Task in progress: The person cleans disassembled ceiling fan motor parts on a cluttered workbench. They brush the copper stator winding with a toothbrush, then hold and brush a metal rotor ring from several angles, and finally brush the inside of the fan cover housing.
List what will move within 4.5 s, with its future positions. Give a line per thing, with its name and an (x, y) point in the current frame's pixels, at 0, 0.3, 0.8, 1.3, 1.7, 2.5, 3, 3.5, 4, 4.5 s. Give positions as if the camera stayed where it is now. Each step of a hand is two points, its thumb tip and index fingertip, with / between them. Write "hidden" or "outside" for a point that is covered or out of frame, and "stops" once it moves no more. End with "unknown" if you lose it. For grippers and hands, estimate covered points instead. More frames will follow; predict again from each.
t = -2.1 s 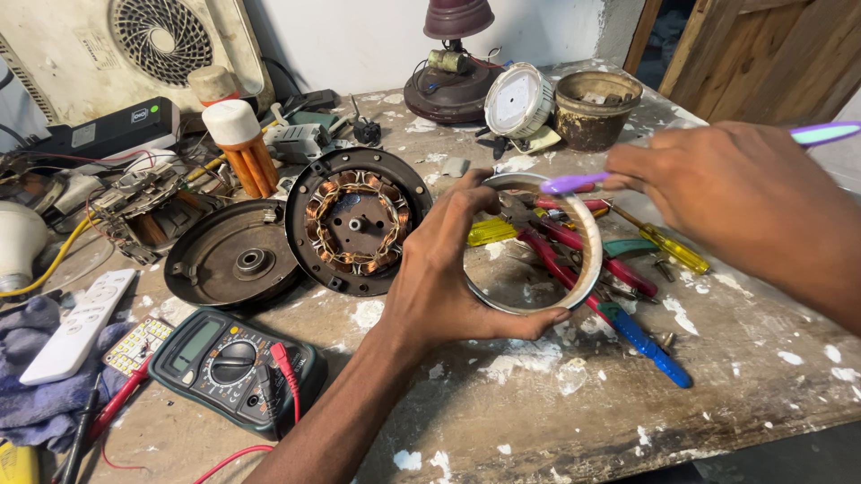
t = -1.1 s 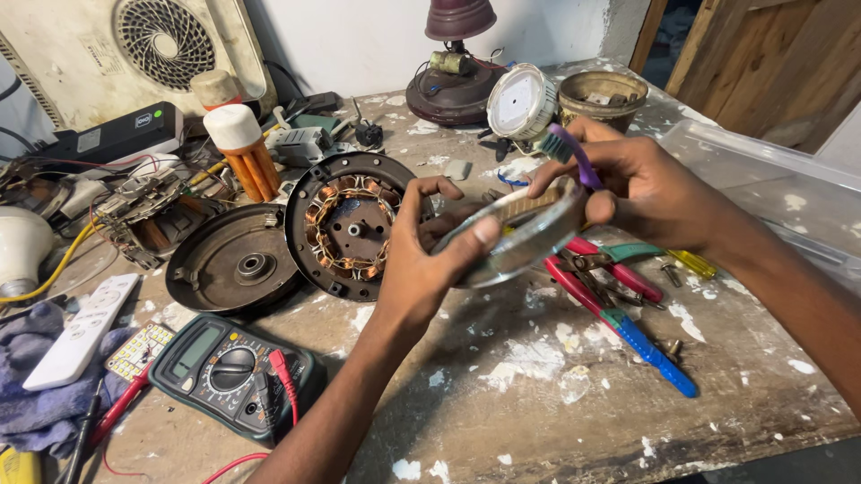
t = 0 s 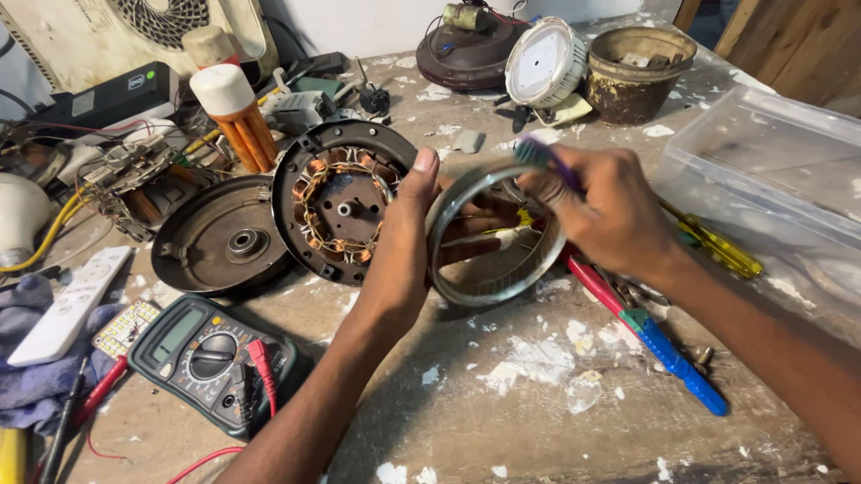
purple toothbrush: (556, 164) (549, 188) (563, 173) (551, 191) (537, 226) (592, 188) (599, 185) (574, 207) (562, 217) (575, 223)
silver metal rotor ring: (498, 231) (495, 244) (497, 241) (492, 236) (486, 236) (517, 209) (518, 210) (513, 229) (507, 240) (522, 245)
copper-wound stator in black housing: (348, 204) (348, 204) (348, 204) (348, 204) (348, 204) (366, 198) (387, 195) (370, 202) (365, 206) (310, 205)
left hand: (419, 157)/(482, 209) (464, 171)/(493, 205) (508, 221)/(482, 179) (489, 234)/(473, 172) (380, 255)/(349, 185) (320, 143)/(314, 168) (327, 134)/(339, 137) (314, 198)/(298, 178) (364, 245)/(306, 175) (240, 227)/(186, 201)
right hand: (525, 173)/(545, 191) (523, 199)/(521, 182) (531, 175)/(531, 172) (549, 199)/(526, 172) (537, 216)/(515, 171) (560, 162)/(572, 131) (553, 160)/(569, 135) (555, 183)/(557, 158) (565, 201)/(542, 168) (579, 209)/(552, 173)

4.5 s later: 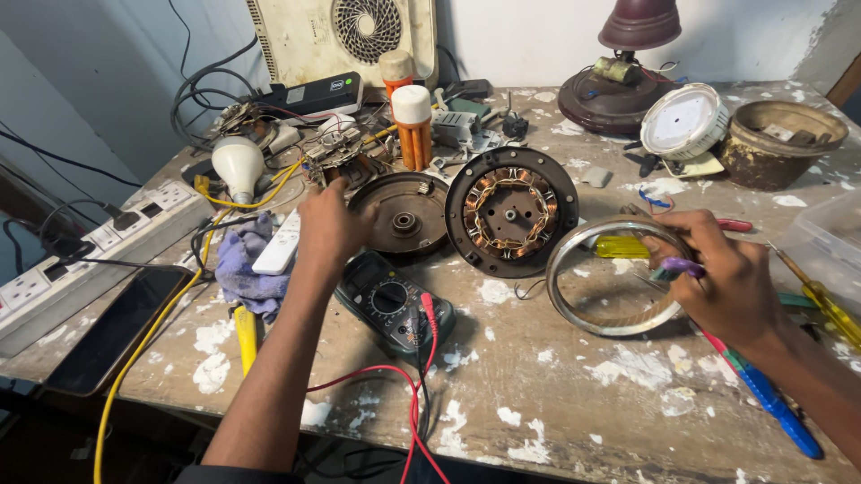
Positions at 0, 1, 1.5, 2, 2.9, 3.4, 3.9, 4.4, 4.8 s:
purple toothbrush: (679, 268) (682, 267) (683, 270) (684, 271) (786, 216) (745, 169) (709, 192) (679, 234) (664, 243)
silver metal rotor ring: (622, 277) (621, 276) (620, 277) (623, 278) (681, 250) (678, 223) (664, 232) (679, 230) (679, 230)
dark round fan cover housing: (401, 216) (366, 200) (376, 201) (369, 200) (461, 186) (570, 306) (604, 300) (589, 277) (594, 285)
left hand: (375, 209)/(341, 180) (327, 203)/(311, 197) (337, 205)/(325, 201) (331, 205)/(317, 199) (379, 202)/(372, 185) (474, 293)/(460, 270) (515, 287)/(497, 259) (519, 258)/(511, 231) (521, 227)/(555, 226)
right hand: (687, 256)/(667, 219) (682, 257)/(669, 220) (678, 257)/(668, 223) (680, 260)/(669, 225) (712, 203)/(721, 190) (711, 190)/(722, 195) (697, 212)/(716, 215) (652, 249)/(648, 229) (640, 252)/(646, 230)

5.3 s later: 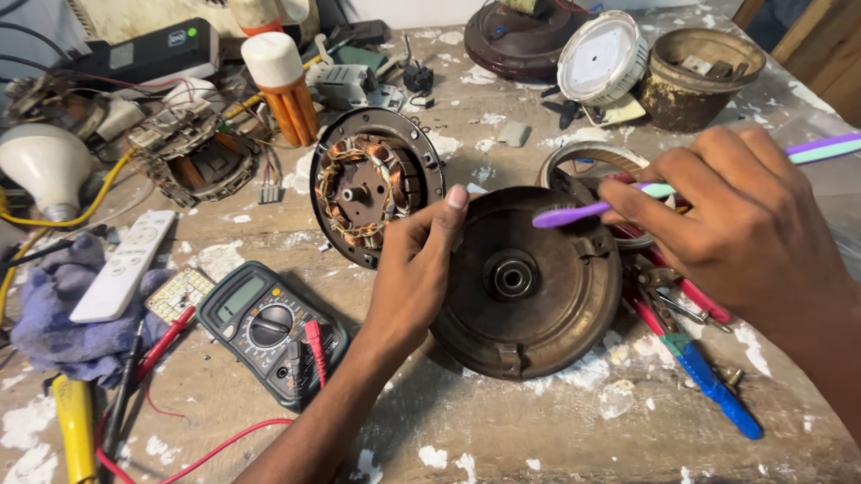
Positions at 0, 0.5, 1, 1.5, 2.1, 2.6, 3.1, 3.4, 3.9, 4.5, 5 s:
purple toothbrush: (673, 186) (685, 306) (658, 299) (637, 324) (621, 334) (650, 319) (628, 328) (623, 336) (648, 315) (653, 332) (734, 284)
dark round fan cover housing: (518, 281) (516, 277) (508, 278) (501, 243) (510, 254) (511, 249) (509, 245) (517, 246) (525, 250) (521, 245) (522, 243)
left hand: (458, 196)/(484, 218) (488, 181)/(490, 199) (487, 182)/(474, 199) (486, 171)/(480, 155) (499, 196)/(506, 166) (466, 187)/(462, 165) (466, 179)/(474, 171) (459, 177)/(486, 170) (471, 181)/(488, 169) (466, 176)/(479, 163) (465, 174)/(478, 158)
right hand: (646, 203)/(607, 186) (641, 290)/(634, 256) (656, 315)/(617, 244) (666, 349)/(581, 283) (670, 382)/(585, 307) (692, 360)/(610, 292) (675, 362)/(586, 293) (670, 370)/(581, 296) (684, 324)/(590, 295) (666, 345)/(603, 303) (723, 306)/(677, 264)

